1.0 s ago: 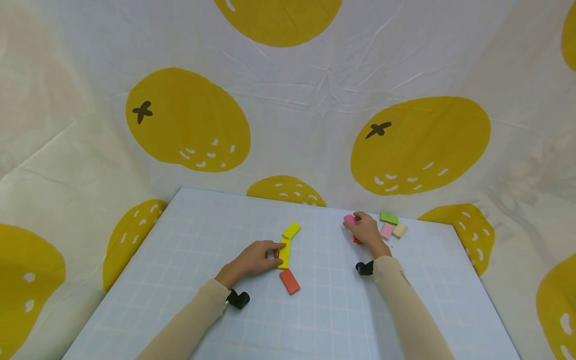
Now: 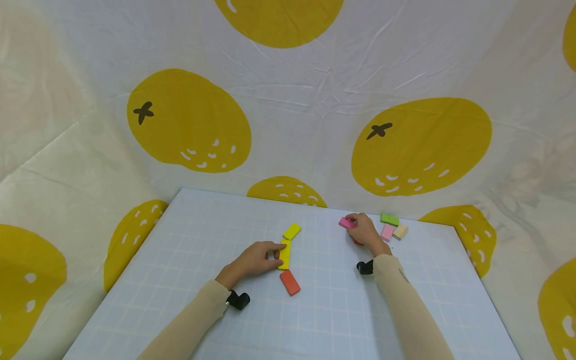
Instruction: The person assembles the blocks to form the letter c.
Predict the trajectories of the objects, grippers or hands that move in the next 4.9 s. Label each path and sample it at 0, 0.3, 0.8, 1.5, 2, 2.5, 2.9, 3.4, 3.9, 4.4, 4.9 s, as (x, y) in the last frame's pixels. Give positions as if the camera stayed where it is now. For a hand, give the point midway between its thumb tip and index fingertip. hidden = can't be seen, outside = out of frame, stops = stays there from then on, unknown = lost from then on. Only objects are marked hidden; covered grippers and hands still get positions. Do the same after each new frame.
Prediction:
dark pink block: (347, 223) (343, 223) (333, 224) (320, 225) (313, 225) stops
right hand: (346, 225) (342, 225) (333, 225) (319, 226) (312, 226) (308, 226) (307, 226) (307, 226) (308, 226) (322, 223) (348, 220)

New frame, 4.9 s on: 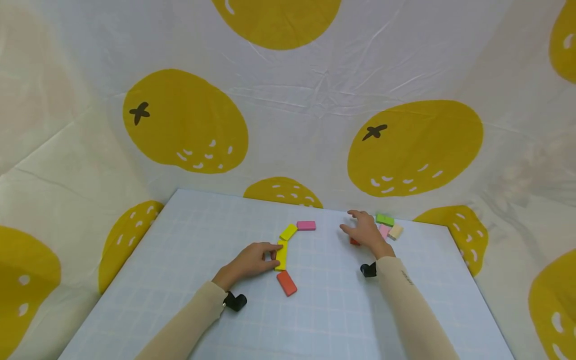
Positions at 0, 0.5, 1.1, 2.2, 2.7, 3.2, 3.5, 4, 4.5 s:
light pink block: (383, 231) hidden hidden (367, 230) (362, 228) (352, 224) (345, 224) (336, 227) (328, 227)
right hand: (345, 221) (368, 222) (369, 224) (369, 231) (363, 229) (355, 226) (348, 226) (337, 228) (328, 229)

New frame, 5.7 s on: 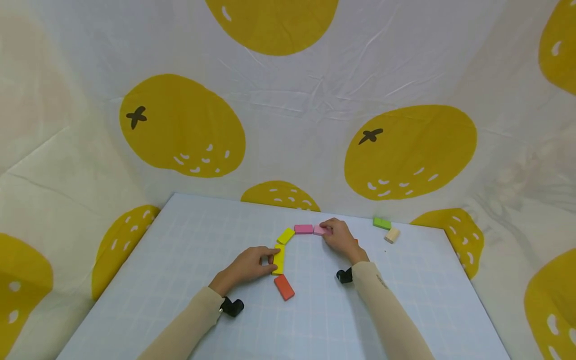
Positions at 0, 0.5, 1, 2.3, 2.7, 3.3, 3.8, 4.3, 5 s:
right hand: (321, 232) (320, 232) (320, 232) (320, 233) (320, 232) (322, 232) (335, 226) (365, 226) (388, 231)

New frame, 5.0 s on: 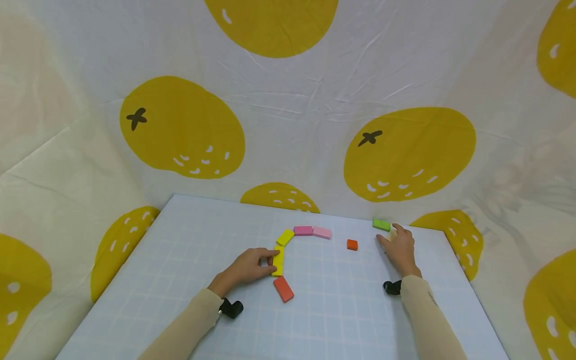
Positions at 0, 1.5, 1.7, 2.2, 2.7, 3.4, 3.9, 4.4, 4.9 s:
natural wood block: (392, 235) (386, 248) (385, 248) (386, 249) (380, 256) (361, 271) (345, 279) (329, 287) (315, 296)
right hand: (388, 232) (386, 247) (386, 247) (389, 250) (383, 258) (363, 273) (342, 281) (325, 289) (308, 300)

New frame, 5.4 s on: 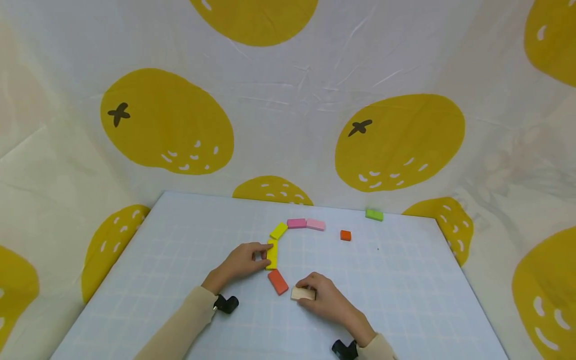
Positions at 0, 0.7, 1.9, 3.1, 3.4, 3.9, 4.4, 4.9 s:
right hand: (295, 299) (292, 299) (290, 302) (294, 292) (314, 268) (344, 233) (362, 219) (371, 215)

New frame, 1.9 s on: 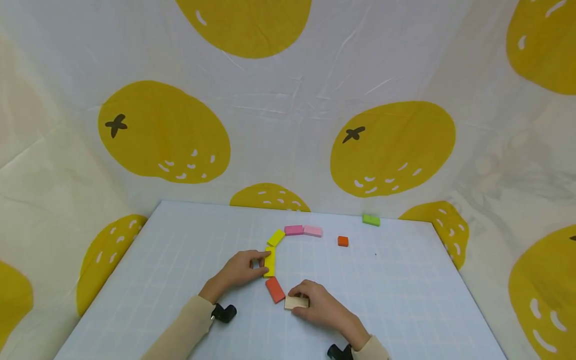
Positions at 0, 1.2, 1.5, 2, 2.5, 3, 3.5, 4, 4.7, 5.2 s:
green block: (371, 220) (371, 220) (371, 220) (371, 220) (371, 220) (370, 219) (368, 222) (365, 227) (361, 239) (361, 253)
right hand: (288, 309) (292, 299) (311, 274) (341, 238) (359, 224) (368, 219) (368, 222) (364, 225) (360, 240) (359, 254)

